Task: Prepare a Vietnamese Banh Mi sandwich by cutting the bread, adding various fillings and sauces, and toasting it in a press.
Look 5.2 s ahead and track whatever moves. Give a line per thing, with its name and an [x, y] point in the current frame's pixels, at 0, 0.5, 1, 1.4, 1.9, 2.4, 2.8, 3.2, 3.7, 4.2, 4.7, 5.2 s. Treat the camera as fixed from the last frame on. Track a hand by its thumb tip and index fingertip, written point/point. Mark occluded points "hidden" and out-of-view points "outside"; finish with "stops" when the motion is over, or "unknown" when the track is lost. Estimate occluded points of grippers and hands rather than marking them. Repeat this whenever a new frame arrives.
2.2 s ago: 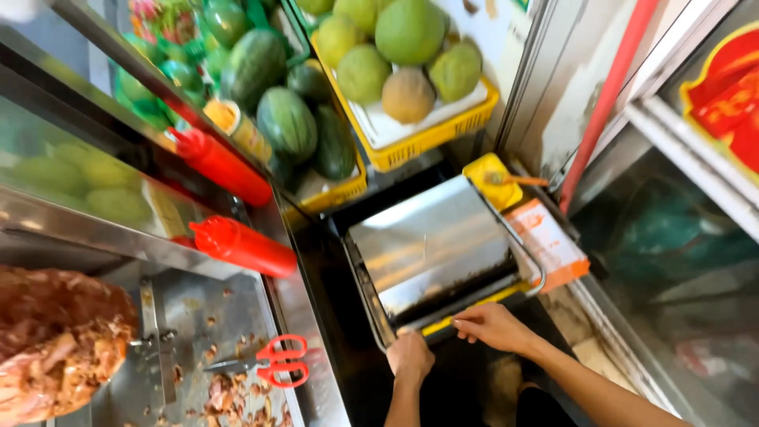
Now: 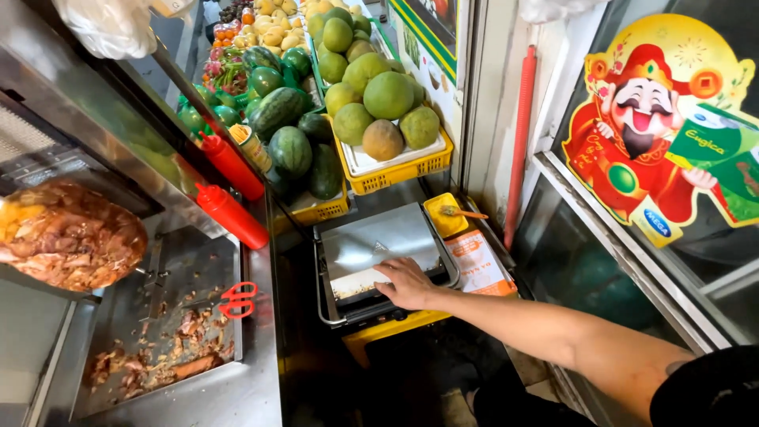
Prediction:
orange-handled basting brush: [463, 213] [463, 213] [463, 213] [463, 213] [463, 213] [469, 222] [456, 198] [460, 199] [459, 191] [459, 183] [463, 200] [475, 202]
right hand: [379, 288]/[376, 269] [374, 291]/[376, 285] [299, 352]/[298, 371] [284, 400]/[252, 377] [456, 235]/[454, 235] [491, 220]/[492, 227] [455, 190]/[458, 196] [460, 194]/[461, 198] [460, 188]/[461, 188] [463, 177]/[463, 178] [478, 190]/[479, 201] [482, 198]/[482, 201]

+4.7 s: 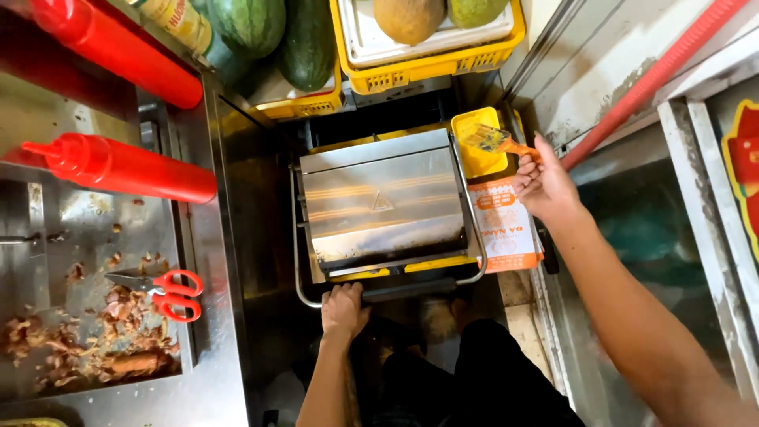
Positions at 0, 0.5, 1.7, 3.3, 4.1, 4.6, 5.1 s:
orange-handled basting brush: [508, 145] [519, 137] [502, 157] [364, 181] [401, 180] [364, 245] [486, 146]
steel sandwich press lid with handle: [381, 203] [377, 205] [382, 207] hidden hidden [368, 136] [370, 191]
right hand: [537, 136]/[533, 155] [533, 135]/[531, 138] [525, 177]/[518, 165] [364, 193]/[360, 183] [405, 176]/[405, 177] [376, 258]/[370, 247] [508, 146]/[504, 144]

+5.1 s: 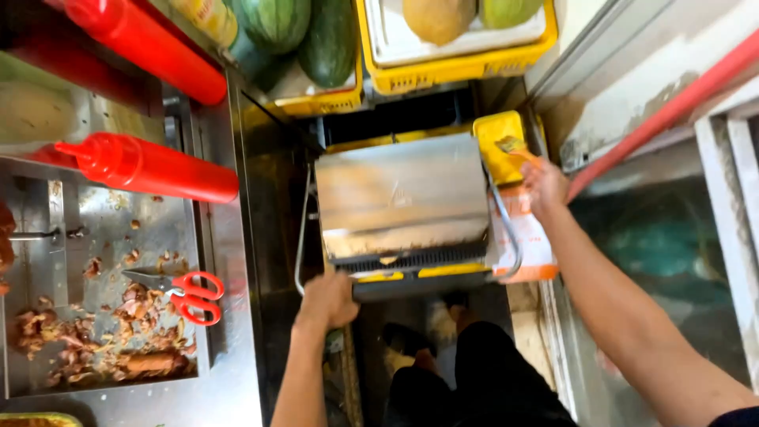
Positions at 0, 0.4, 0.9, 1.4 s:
orange-handled basting brush: [519, 154] [493, 157] hidden hidden
steel sandwich press lid with handle: [401, 198] [388, 222] stops
left hand: [345, 305]/[348, 294] [391, 318]/[375, 296] [461, 331]/[415, 284] [471, 366]/[447, 353]
right hand: [544, 155]/[539, 154] [492, 162]/[491, 152] [388, 251]/[371, 215] [370, 276]/[351, 254]

